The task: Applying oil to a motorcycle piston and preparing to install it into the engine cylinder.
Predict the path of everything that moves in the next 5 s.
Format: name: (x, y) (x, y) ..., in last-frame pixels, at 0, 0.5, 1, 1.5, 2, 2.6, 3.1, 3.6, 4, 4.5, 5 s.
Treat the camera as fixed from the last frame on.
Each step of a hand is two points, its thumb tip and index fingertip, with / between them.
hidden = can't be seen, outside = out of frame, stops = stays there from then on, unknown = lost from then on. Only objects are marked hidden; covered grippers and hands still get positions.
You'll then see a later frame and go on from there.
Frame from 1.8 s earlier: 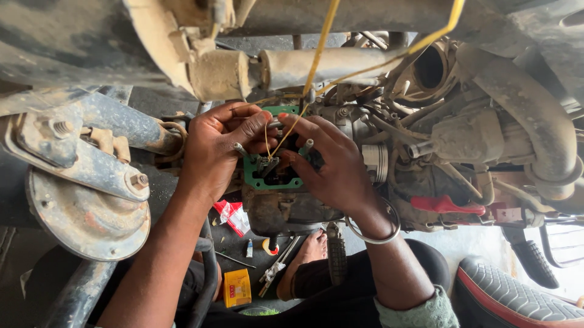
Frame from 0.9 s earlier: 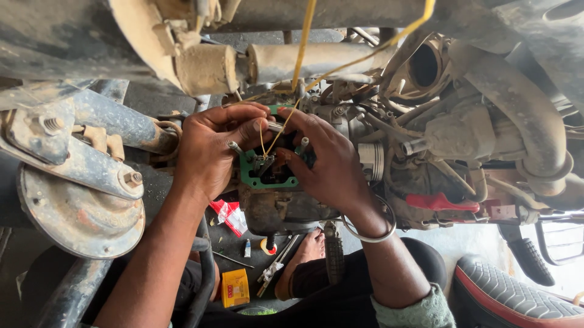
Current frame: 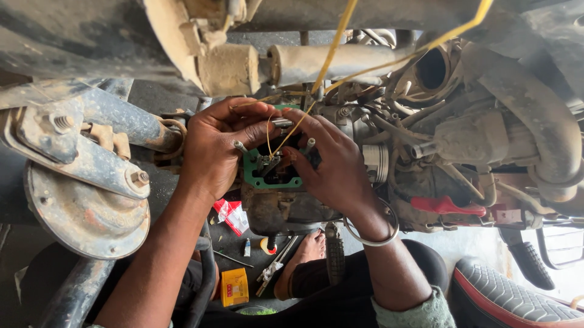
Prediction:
silver steel piston pin: (282, 123) (278, 130) (277, 116) (281, 119) (280, 119) (280, 117) (278, 119) (280, 121) (271, 122) (266, 131) (266, 132)
left hand: (268, 125)/(265, 107) (262, 115)/(267, 108) (264, 119)/(267, 105) (262, 114)/(270, 110) (268, 122)/(270, 109) (266, 120)/(266, 108) (265, 119)/(264, 106) (266, 116)/(265, 104) (261, 113)/(259, 98) (261, 114)/(239, 105) (263, 116)/(240, 105)
right hand: (285, 154)/(286, 110) (287, 152)/(284, 121) (285, 153)/(288, 112) (284, 153)/(288, 105) (285, 154)/(288, 109) (328, 190)/(347, 168) (307, 231)/(331, 213) (311, 242)/(323, 228) (337, 147)/(340, 130) (276, 129)/(275, 109) (279, 128)/(295, 123)

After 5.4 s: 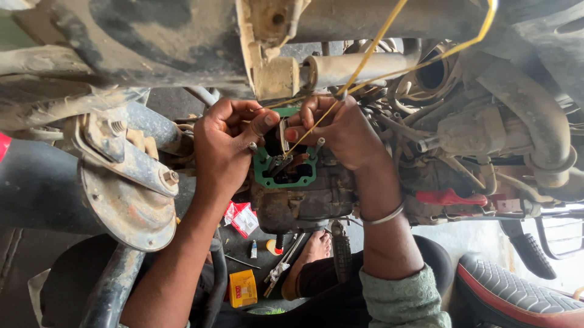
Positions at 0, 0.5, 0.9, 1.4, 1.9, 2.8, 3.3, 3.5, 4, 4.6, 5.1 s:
silver steel piston pin: (284, 135) (306, 115) (292, 121) (288, 115) (286, 114) (284, 113) (284, 119) (284, 119) (292, 128) (292, 132) (289, 127)
left hand: (273, 117)/(261, 112) (264, 122)/(251, 121) (269, 129)/(268, 120) (273, 124)/(277, 115) (275, 125)/(279, 111) (278, 127)/(281, 116) (278, 127)/(280, 115) (276, 127)/(279, 109) (280, 130)/(285, 117) (282, 130)/(284, 119) (248, 115)/(275, 121)
right hand: (295, 133)/(311, 127) (312, 113)/(321, 105) (295, 115)/(301, 105) (299, 104)/(310, 93) (291, 106)/(304, 90) (290, 112)/(294, 95) (290, 106)/(290, 108) (297, 112)/(295, 104) (316, 157)/(309, 107) (299, 152)/(303, 113) (295, 147)/(306, 112)

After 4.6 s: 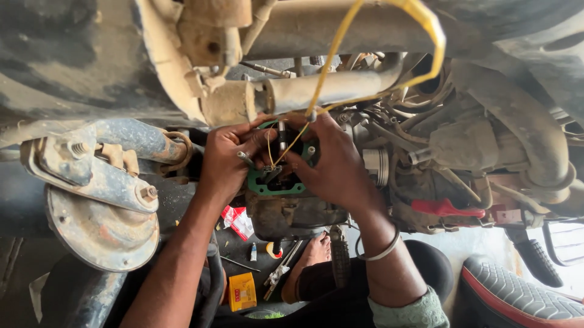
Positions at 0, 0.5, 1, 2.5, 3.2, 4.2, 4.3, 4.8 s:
silver steel piston pin: (282, 136) (279, 130) (283, 132) (279, 144) (281, 151) (274, 155) stops
left hand: (272, 133)/(275, 121) (235, 118)/(265, 123) (245, 124)/(275, 133) (254, 146)/(270, 137) (256, 162)/(269, 158) (250, 170)/(260, 158) (251, 172)/(259, 162) (248, 173)/(259, 173)
right hand: (288, 156)/(292, 116) (283, 152)/(295, 115) (282, 153)/(296, 124) (281, 154)/(304, 146) (282, 162)/(301, 141) (277, 161)/(296, 161) (277, 161)/(302, 163) (280, 167)/(296, 151)

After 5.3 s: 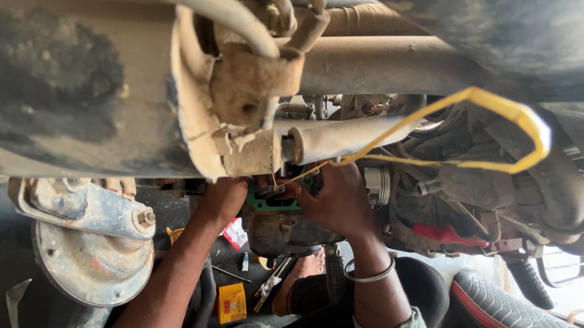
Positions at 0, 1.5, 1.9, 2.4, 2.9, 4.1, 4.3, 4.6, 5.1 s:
left hand: (242, 185)/(249, 182) (248, 180)/(263, 179) (247, 180)/(262, 181) (245, 180)/(259, 178) (244, 177)/(258, 172) (248, 168)/(257, 160) (245, 167)/(252, 155) (251, 169)/(260, 168) (248, 168)/(256, 158)
right hand: (289, 184)/(303, 167) (282, 177)/(300, 172) (283, 176)/(302, 170) (284, 173)/(298, 173) (284, 174)/(301, 171) (289, 181)/(292, 177) (293, 182)/(293, 176) (290, 180)/(290, 174) (288, 178)/(292, 172)

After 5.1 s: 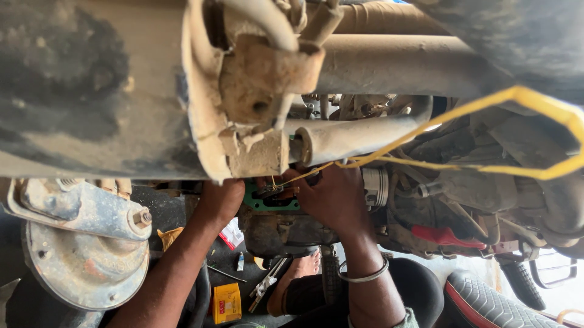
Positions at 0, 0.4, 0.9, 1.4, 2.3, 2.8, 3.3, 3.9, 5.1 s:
left hand: (247, 165)/(254, 155) (238, 174)/(247, 164) (245, 174)/(254, 170) (240, 174)/(247, 165) (253, 166)/(267, 169) (250, 172)/(259, 170) (251, 169)/(258, 161) (251, 173)/(261, 162) (249, 161)/(266, 157)
right hand: (288, 175)/(292, 169) (284, 168)/(284, 168) (284, 170)/(289, 168) (285, 171)/(291, 169) (287, 174)/(299, 162) (286, 173)/(291, 170) (285, 171)/(292, 167) (281, 169)/(294, 166) (287, 173)/(305, 149)

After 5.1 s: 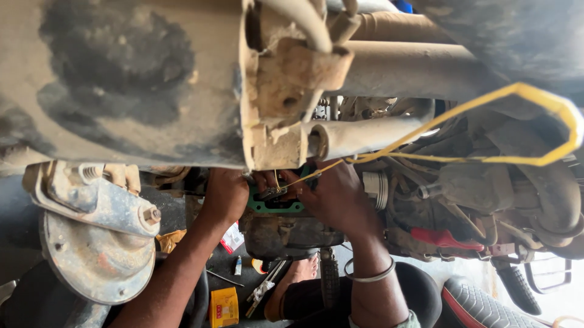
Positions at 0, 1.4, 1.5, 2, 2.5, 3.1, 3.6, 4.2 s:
silver steel piston pin: hidden hidden hidden hidden (289, 165) (291, 156) (294, 153) (293, 159)
left hand: (251, 165)/(268, 161) (250, 173)/(253, 170) (245, 175)/(248, 172) (256, 170)/(260, 164) (258, 159)/(270, 153) (258, 140)/(291, 143) stops
right hand: (290, 177)/(307, 154) (302, 188)/(312, 169) (302, 188)/(311, 164) (299, 190)/(309, 166) (299, 193)/(324, 164) (297, 191)/(290, 171) (299, 187)/(295, 168) (298, 186)/(297, 170)

